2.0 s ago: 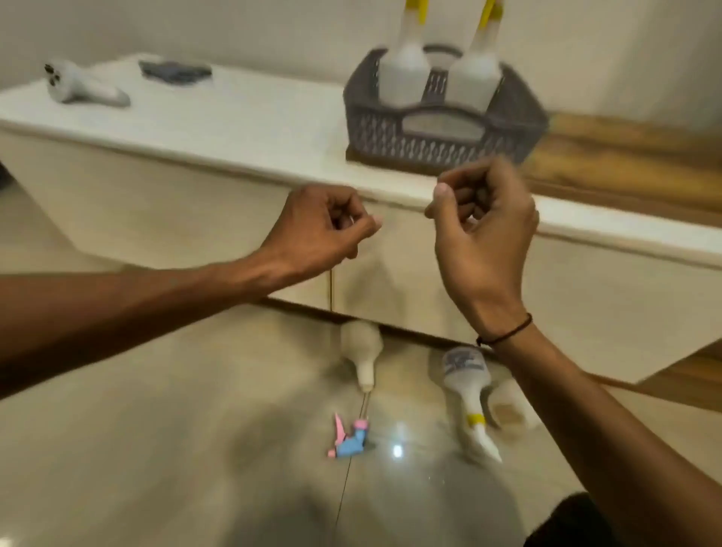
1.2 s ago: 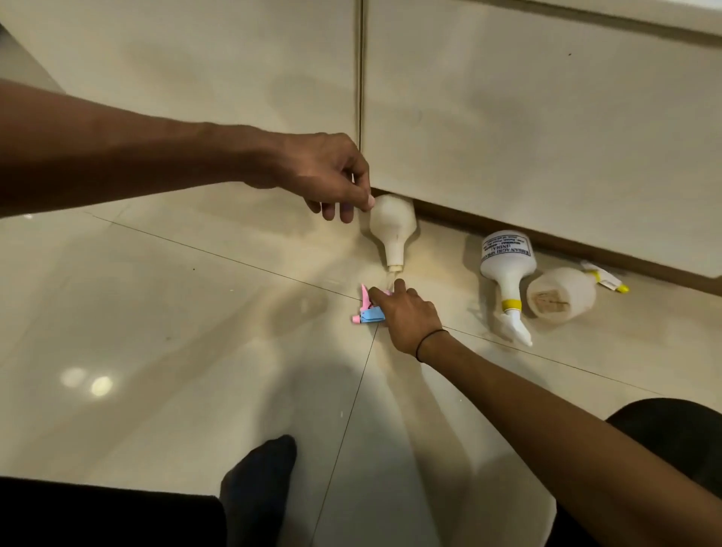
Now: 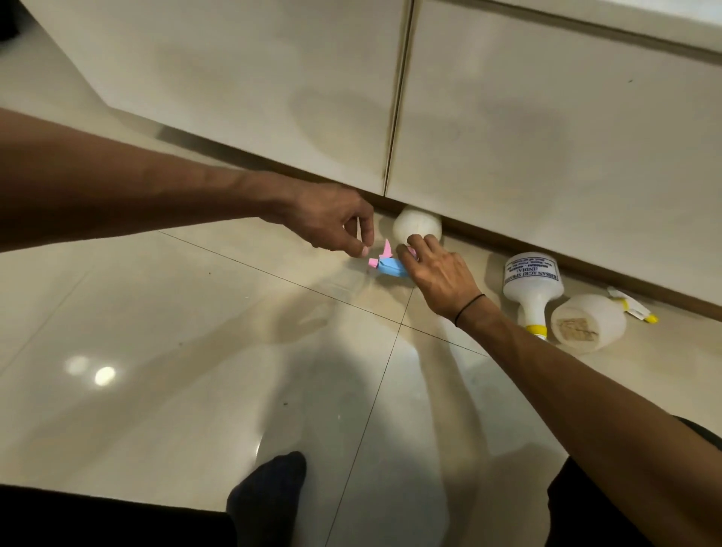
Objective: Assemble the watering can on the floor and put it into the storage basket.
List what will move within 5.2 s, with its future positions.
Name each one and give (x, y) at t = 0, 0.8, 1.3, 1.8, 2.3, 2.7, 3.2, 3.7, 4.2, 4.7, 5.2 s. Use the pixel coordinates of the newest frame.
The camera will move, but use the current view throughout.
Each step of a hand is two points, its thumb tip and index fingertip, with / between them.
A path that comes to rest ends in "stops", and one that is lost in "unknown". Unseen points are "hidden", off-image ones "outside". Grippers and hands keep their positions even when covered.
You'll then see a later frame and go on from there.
translucent cream bottle body: (417, 226) (398, 226) (399, 239) (419, 193) (436, 174) (452, 180) (477, 168) (460, 162) (469, 161) (464, 169) (463, 170)
blue and pink spray head: (390, 265) (508, 159) (541, 146) (570, 155) (619, 154) (624, 168) (659, 166) (674, 158) (686, 156) (676, 157) (674, 136)
left hand: (366, 249)/(367, 242) (383, 268)/(396, 210) (358, 246)/(394, 240) (400, 253)/(391, 145) (410, 171)/(390, 101) (417, 215)/(419, 144) (426, 180)/(432, 136) (419, 99)/(426, 161) (435, 144)/(436, 150) (420, 202)/(423, 138) (413, 217)/(418, 145)
right hand: (419, 270)/(409, 250) (463, 206)/(463, 189) (478, 207)/(468, 179) (479, 185)/(491, 174) (521, 167)/(524, 160) (543, 173)/(531, 169) (563, 179)/(555, 164) (548, 179)/(552, 167) (560, 172)/(566, 162) (562, 172)/(557, 162) (566, 159)/(556, 148)

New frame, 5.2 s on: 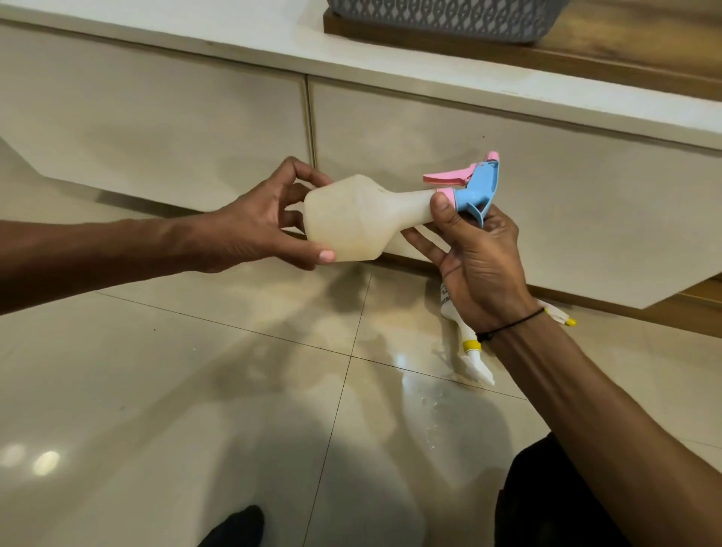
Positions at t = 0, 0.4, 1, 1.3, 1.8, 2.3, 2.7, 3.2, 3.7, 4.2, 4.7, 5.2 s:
translucent cream bottle body: (358, 217) (362, 194) outside outside outside outside stops
blue and pink spray head: (477, 186) (507, 154) hidden outside outside hidden hidden hidden outside stops
white spray bottle with dark print: (455, 312) (455, 312) (455, 312) (455, 312) (455, 312) (455, 312) (458, 303) (444, 324) (438, 234) outside outside outside
left hand: (325, 259)/(326, 197) (341, 243)/(317, 151) outside outside outside (438, 197)/(444, 177) (448, 351)/(442, 350) (431, 322)/(435, 279) (456, 270)/(463, 171) outside outside outside
right hand: (437, 201)/(434, 192) (449, 174)/(455, 171) unknown

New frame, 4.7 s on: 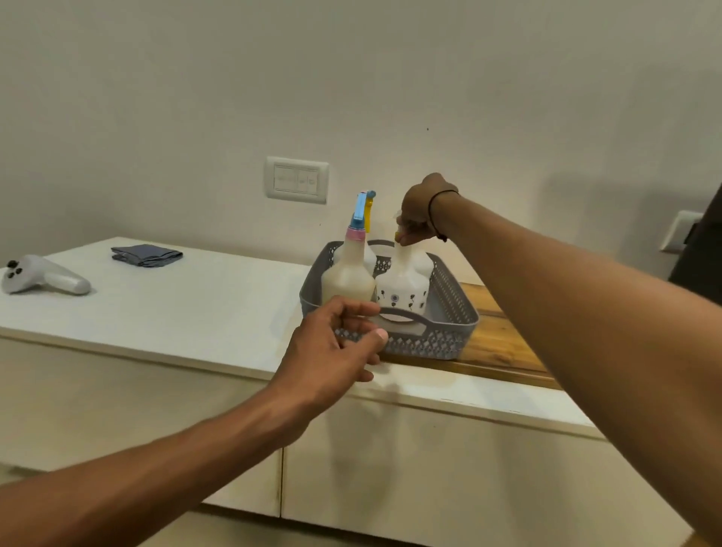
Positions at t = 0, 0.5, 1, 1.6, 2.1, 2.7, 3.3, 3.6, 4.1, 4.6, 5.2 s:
translucent cream bottle body: (347, 282) (347, 282) (347, 282) (347, 282) (347, 282) (347, 282) (347, 282) (347, 282) (338, 273) (335, 276) (332, 273)
blue and pink spray head: (359, 212) (359, 212) (359, 212) (359, 212) (359, 212) (359, 212) (359, 212) (359, 212) (330, 226) (328, 231) (342, 206)
translucent spray bottle with white and yellow head: outside outside outside outside outside (432, 254) (373, 269) (375, 281) (379, 293) stops
left hand: (379, 331)/(376, 308) (427, 371)/(431, 368) outside outside outside (447, 264)/(417, 203) (385, 292)/(369, 276) (367, 302)/(362, 281) (338, 228)/(303, 244) (344, 238)/(315, 242) (347, 240)/(327, 228)
right hand: (406, 213)/(405, 226) (449, 303)/(461, 334) outside outside outside (424, 179)/(445, 173) (359, 245)/(369, 241) (366, 269)/(382, 257) (380, 293)/(410, 276) (378, 300)/(400, 282) (380, 297)/(402, 283)

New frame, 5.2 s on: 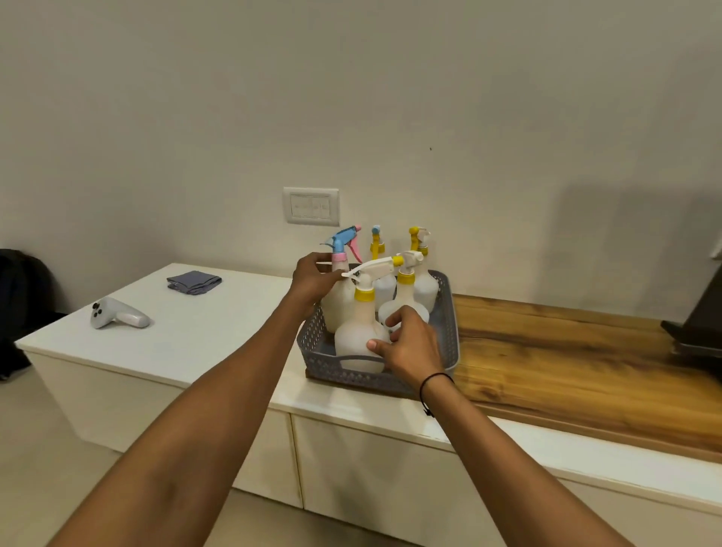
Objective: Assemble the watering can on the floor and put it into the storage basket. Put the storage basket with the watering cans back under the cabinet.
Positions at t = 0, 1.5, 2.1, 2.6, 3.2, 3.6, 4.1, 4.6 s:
translucent cream bottle body: (338, 302) (370, 344) stops
blue and pink spray head: (344, 240) outside stops
translucent spray bottle with white and yellow head: (362, 337) (395, 385) stops
gray plastic storage basket: (381, 346) (421, 399) outside outside outside outside outside outside
left hand: (348, 274)/(331, 261) (334, 388)/(356, 361) outside/(507, 520) outside outside outside outside outside
right hand: (365, 340)/(389, 324) (516, 432)/(519, 396) outside unknown

